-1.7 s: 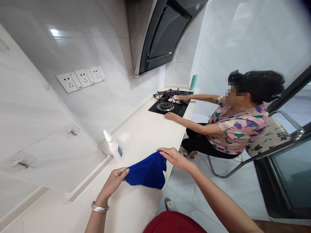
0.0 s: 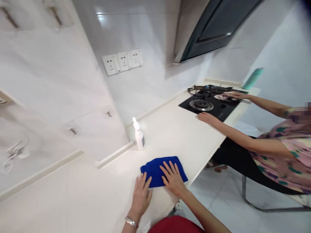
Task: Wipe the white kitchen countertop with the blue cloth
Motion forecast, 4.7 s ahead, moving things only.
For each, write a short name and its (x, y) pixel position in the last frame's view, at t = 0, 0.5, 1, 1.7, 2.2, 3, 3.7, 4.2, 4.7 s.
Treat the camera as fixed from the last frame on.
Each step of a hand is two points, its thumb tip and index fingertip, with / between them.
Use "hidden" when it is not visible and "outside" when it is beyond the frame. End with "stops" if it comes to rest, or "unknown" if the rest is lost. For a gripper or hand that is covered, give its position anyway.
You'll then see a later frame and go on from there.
blue cloth: (163, 172) (156, 171) (123, 190) (127, 164) (127, 164) (127, 163) (157, 163) (150, 138) (149, 124)
white spray bottle: (139, 136) (139, 136) (139, 136) (139, 136) (139, 132) (135, 126) stops
left hand: (147, 189)/(150, 178) (107, 221)/(103, 210) (130, 190)/(127, 178) (134, 164)/(132, 155) (133, 164)/(131, 155) (134, 163)/(132, 154) (120, 177)/(124, 170) unknown
right hand: (164, 176)/(160, 166) (154, 176)/(153, 165) (160, 188)/(152, 181) (142, 148)/(149, 138) (137, 140)/(141, 133) (147, 154)/(149, 146) (154, 172)/(151, 162) (149, 144)/(147, 134) (145, 130)/(144, 124)

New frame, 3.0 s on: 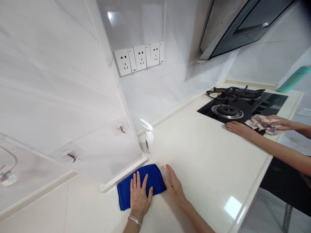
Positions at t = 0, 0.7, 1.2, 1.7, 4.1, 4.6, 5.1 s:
blue cloth: (141, 186) (181, 190) (167, 151) (165, 133) outside outside outside
left hand: (149, 187)/(147, 173) (133, 209)/(136, 196) unknown
right hand: (167, 177)/(168, 165) (177, 204)/(173, 188) (167, 160)/(163, 146) (160, 140)/(157, 132) outside outside outside

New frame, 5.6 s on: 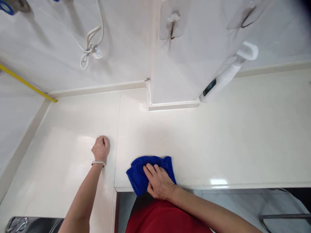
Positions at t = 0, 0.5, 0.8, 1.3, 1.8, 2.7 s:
blue cloth: (150, 173) (118, 180) (151, 132) (230, 131) (170, 119) (157, 132)
left hand: (105, 138)/(106, 139) (104, 139)/(106, 140) (104, 138)/(105, 140) (103, 138)/(105, 141) (104, 138)/(106, 140) (114, 132)/(116, 133)
right hand: (150, 184)/(143, 167) (118, 186)/(112, 176) (151, 138)/(148, 128) (222, 131)/(227, 123) (163, 121)/(166, 111) (188, 157)/(183, 146)

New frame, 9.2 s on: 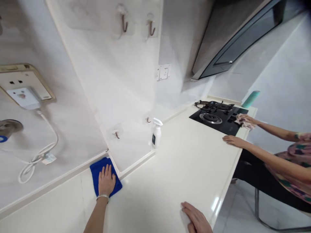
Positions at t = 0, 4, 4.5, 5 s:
blue cloth: (105, 177) (80, 217) (81, 191) outside
left hand: (112, 174)/(110, 166) (86, 211)/(83, 199) (85, 184)/(82, 178) (101, 228)/(98, 212)

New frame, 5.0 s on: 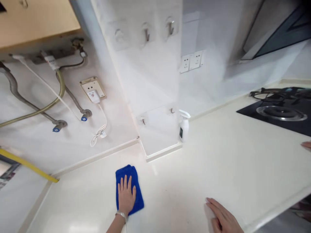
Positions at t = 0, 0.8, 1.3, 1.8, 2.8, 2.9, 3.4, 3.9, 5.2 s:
blue cloth: (129, 190) (190, 202) (191, 171) (169, 166) outside outside (171, 205) (183, 170) (166, 191)
left hand: (133, 188)/(131, 177) (203, 216)/(200, 197) (198, 173)/(200, 163) (173, 167)/(178, 161) outside outside (176, 206)/(175, 189) (190, 173)/(193, 163) (164, 204)/(164, 191)

